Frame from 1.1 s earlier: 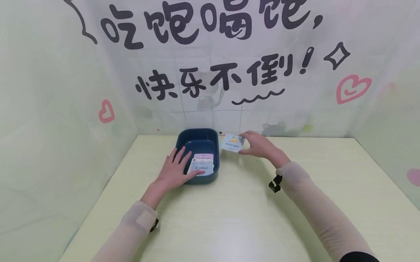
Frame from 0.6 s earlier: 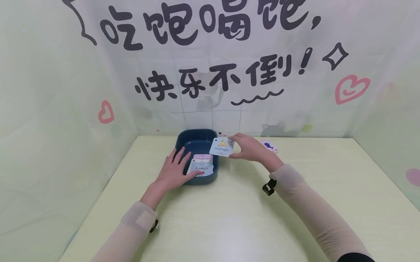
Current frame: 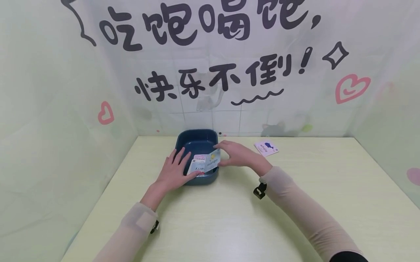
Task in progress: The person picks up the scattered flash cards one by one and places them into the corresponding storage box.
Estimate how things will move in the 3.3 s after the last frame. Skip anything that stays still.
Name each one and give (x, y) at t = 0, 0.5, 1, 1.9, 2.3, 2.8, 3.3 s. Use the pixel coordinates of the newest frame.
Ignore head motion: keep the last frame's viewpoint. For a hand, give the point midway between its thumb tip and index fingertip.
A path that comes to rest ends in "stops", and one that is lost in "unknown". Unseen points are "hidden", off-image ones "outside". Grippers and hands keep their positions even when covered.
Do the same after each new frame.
light blue mango flash card: (213, 160) (210, 163) (210, 162) (204, 167) stops
right hand: (210, 156) (211, 159) (209, 164) (227, 148) (246, 142) (261, 151) (258, 150)

